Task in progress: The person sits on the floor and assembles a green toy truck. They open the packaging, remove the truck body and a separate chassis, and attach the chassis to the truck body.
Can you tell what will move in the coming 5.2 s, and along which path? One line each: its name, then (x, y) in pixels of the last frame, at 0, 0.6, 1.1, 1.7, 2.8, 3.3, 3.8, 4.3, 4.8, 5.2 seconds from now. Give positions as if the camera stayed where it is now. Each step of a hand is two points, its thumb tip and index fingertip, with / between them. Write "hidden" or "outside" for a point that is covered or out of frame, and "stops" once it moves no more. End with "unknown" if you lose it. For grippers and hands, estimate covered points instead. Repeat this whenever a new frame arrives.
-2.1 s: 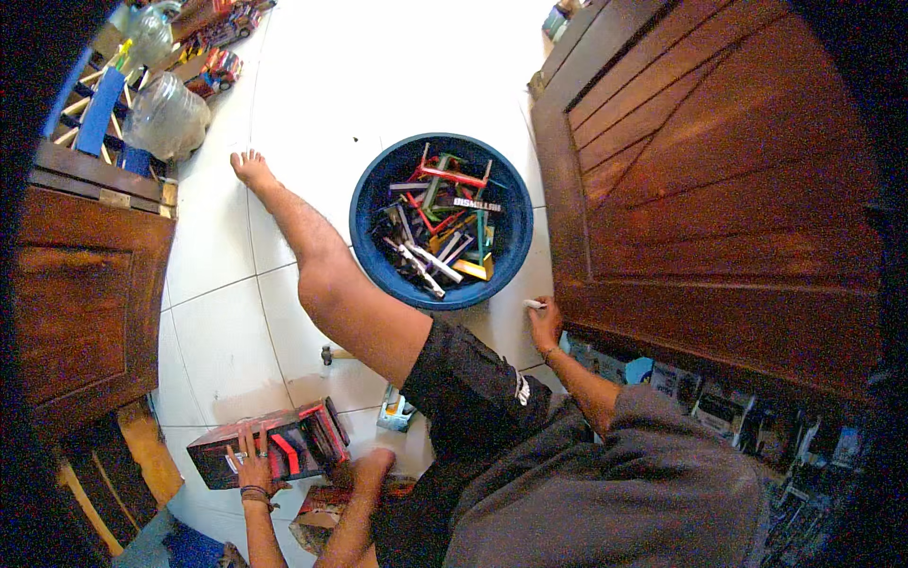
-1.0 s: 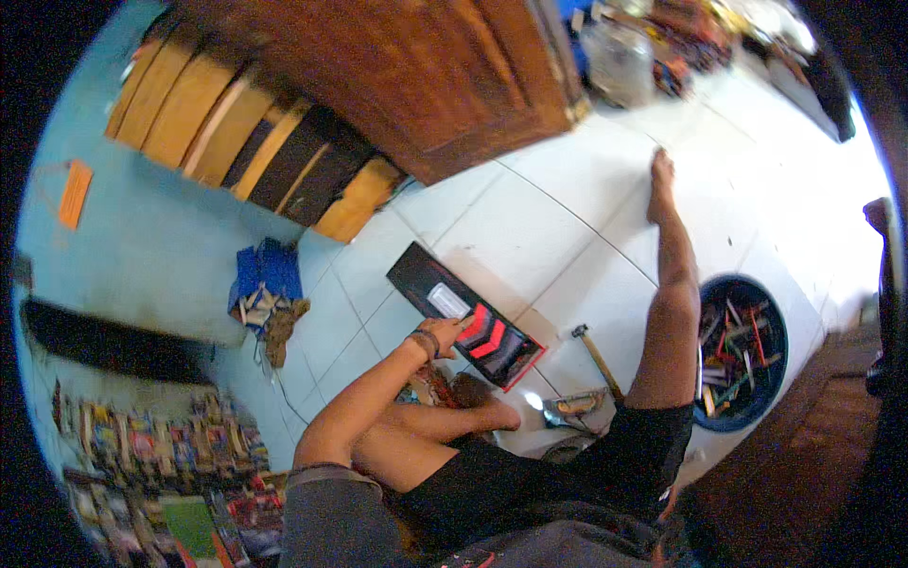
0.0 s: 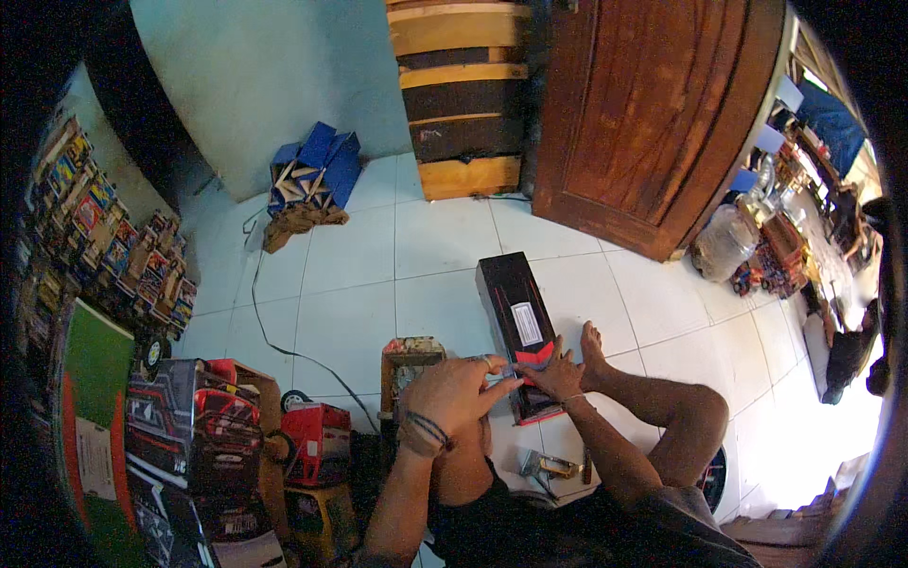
black and red toy bus: (522, 335) (518, 337) (520, 330) (532, 316) (437, 266) (390, 244) (383, 234) (386, 230) (387, 230) (379, 229)
left hand: (521, 387)/(502, 364) (459, 412)/(501, 319) (455, 334)/(459, 307) (454, 292)/(466, 296) (405, 255)/(409, 260) (358, 227)/(365, 233) (362, 210)/(355, 217) (354, 235)/(352, 246) (375, 238)/(369, 256) (361, 235)/(357, 248)
right hand: (515, 370)/(565, 338) (504, 383)/(556, 348) (512, 370)/(556, 343) (560, 298)/(563, 300) (518, 255)/(506, 269) (611, 319)/(598, 333) (613, 338)/(601, 349) (591, 322)/(592, 330) (598, 341)/(603, 337) (606, 332)/(601, 336)

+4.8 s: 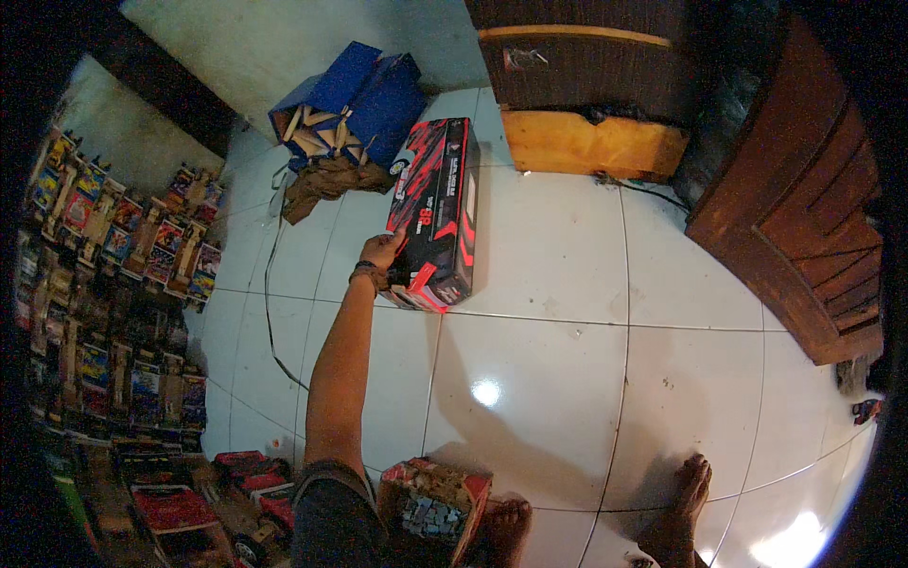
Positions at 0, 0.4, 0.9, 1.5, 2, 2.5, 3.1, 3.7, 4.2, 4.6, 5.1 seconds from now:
black and red toy bus: (431, 213) (421, 207) (389, 206) (393, 206) (392, 205) (394, 201) (358, 268) stops
left hand: (407, 227)/(400, 250) (390, 218)/(387, 234) (354, 224)/(342, 230) (440, 292)/(425, 282) (436, 258)/(395, 263) (434, 268)/(398, 263) (624, 450)/(605, 382) (413, 553)/(405, 537) (458, 547)/(452, 531) (452, 553)/(445, 537) outside
right hand: (688, 471)/(696, 459) (703, 460)/(695, 455) (690, 465)/(695, 459) (690, 459)/(685, 456) (687, 458)/(679, 456) (681, 457)/(685, 451) (679, 422)/(678, 420) unknown

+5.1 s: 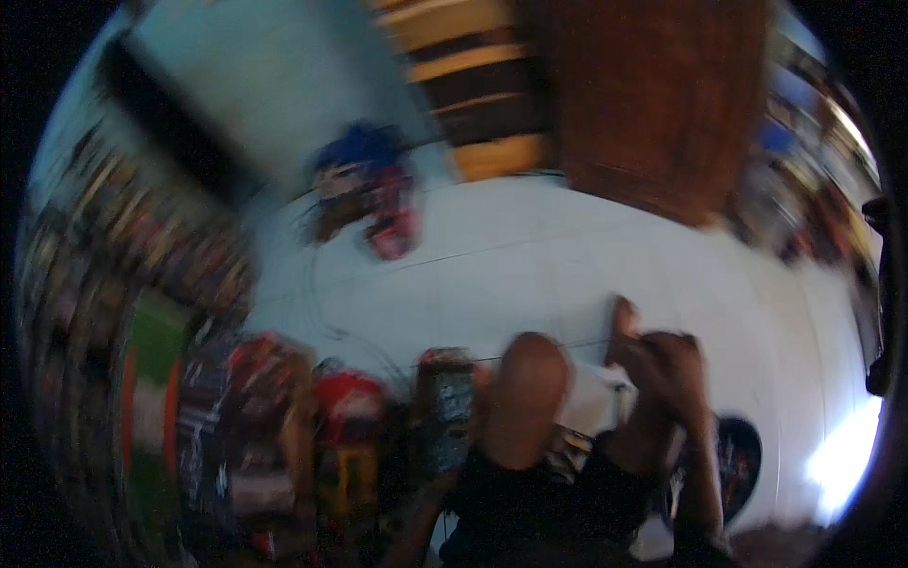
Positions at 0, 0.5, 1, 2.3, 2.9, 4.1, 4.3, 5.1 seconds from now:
green toy bus: (153, 405) (153, 405) (168, 377) (133, 338) (357, 155) (547, 327) (567, 327) (562, 330)
left hand: (445, 444)/(438, 439) (339, 395)/(332, 368) (94, 430)/(99, 442) (72, 406)/(69, 395) (238, 137)/(193, 95) (578, 354)/(544, 291) (575, 342)/(540, 279) (581, 344)/(546, 269)
right hand: (637, 356)/(638, 350) (555, 329)/(552, 310) (569, 340)/(567, 314) (532, 352)/(533, 326) (536, 335)/(559, 266) (573, 401)/(589, 375) (557, 420)/(561, 416) (570, 402)/(576, 397)

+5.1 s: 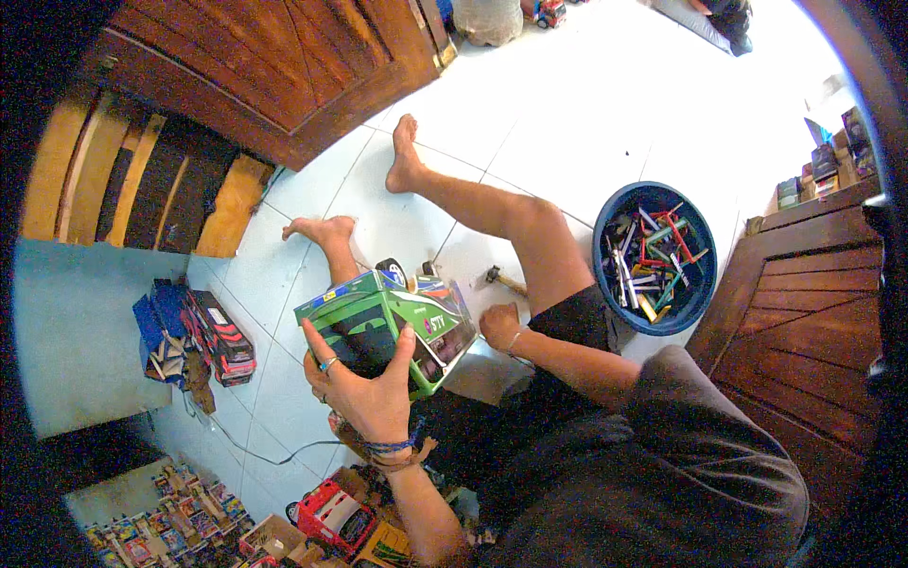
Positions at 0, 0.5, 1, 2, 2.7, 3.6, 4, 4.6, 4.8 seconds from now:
green toy bus: (387, 327) (387, 335) (392, 341) (391, 338) (391, 353) stops
green BISMILLAH spoiler piece: hidden hidden (680, 236) (636, 210) (210, 410) (292, 425) (300, 384) (274, 380) (288, 383)
left hand: (406, 334)/(301, 319) (409, 339)/(298, 296) (405, 369)/(304, 328) (381, 354)/(318, 299) (290, 398)/(270, 344) (375, 419)/(353, 396) (393, 412)/(357, 388) (395, 424)/(372, 405) (396, 426)/(373, 408)
right hand: (486, 328)/(487, 318) (431, 303)/(425, 289) (653, 256)/(657, 256) (702, 250)/(688, 247) (476, 312)/(476, 308) (473, 353)/(442, 322) (494, 348)/(467, 319) (504, 350)/(477, 323) (499, 359)/(478, 328)

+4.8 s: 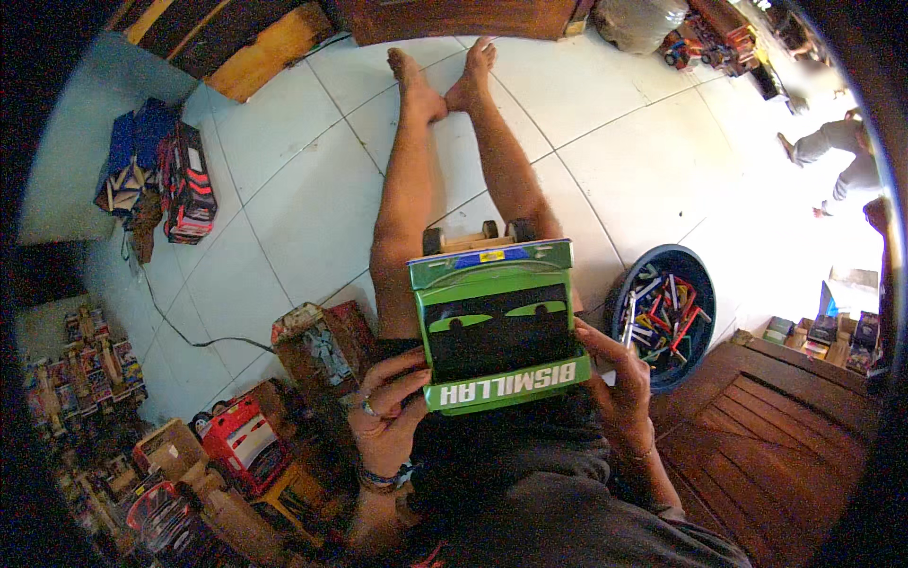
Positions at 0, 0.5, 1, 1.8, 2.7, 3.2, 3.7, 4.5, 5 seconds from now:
green toy bus: (497, 321) (497, 321) (519, 323) (502, 316) (509, 322) (512, 323) (508, 329) (490, 321) (490, 321)
green BISMILLAH spoiler piece: (506, 383) (543, 455) (729, 325) (722, 308) (722, 308) (722, 308) hidden hidden hidden
green BISMILLAH spoiler piece: hidden hidden hidden hidden (704, 329) (690, 334) (627, 328) (492, 366) (484, 350)
left hand: (432, 395)/(427, 372) (402, 429)/(387, 375) (510, 369)/(516, 332) (497, 366)/(513, 346) (509, 362)/(516, 333) (514, 361)/(525, 335) (582, 409)/(561, 327) (438, 389)/(405, 345) (432, 377)/(395, 334)
right hand: (579, 368)/(580, 332) (592, 436)/(597, 405) (689, 335)/(685, 328) (676, 327)/(675, 314) (721, 325)/(710, 325) (725, 334)/(716, 333) (694, 295)/(687, 286) (558, 368)/(574, 327) (565, 354)/(569, 324)

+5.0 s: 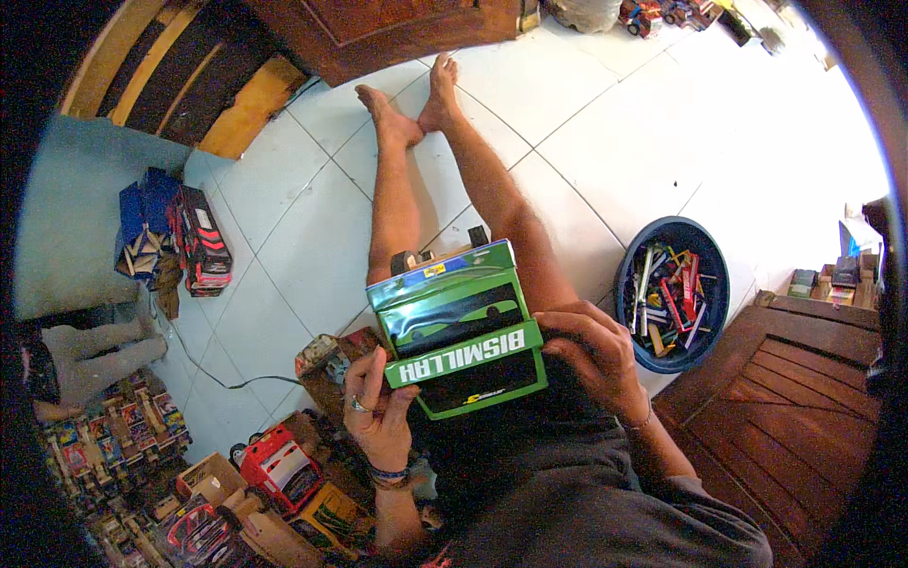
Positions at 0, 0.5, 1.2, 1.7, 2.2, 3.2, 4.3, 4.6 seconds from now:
green toy bus: (454, 324) (454, 324) (454, 324) (454, 324) (454, 324) (458, 330) (450, 291) (457, 309)
green BISMILLAH spoiler piece: (464, 355) (460, 362) (467, 361) (470, 361) (474, 355) (466, 359) (415, 243) (416, 215)
left hand: (422, 386)/(382, 350) (409, 391)/(379, 355) (409, 391)/(386, 360) (424, 392)/(399, 368) (419, 387)/(404, 366) (409, 389)/(395, 367) (426, 330)/(413, 309) (416, 302)/(407, 271)
right hand: (547, 348)/(544, 318) (541, 356)/(537, 317) (545, 350)/(539, 322) (547, 347)/(539, 320) (549, 341)/(541, 318) (545, 347)/(537, 325) (490, 342)/(512, 257) (479, 308)/(506, 236)

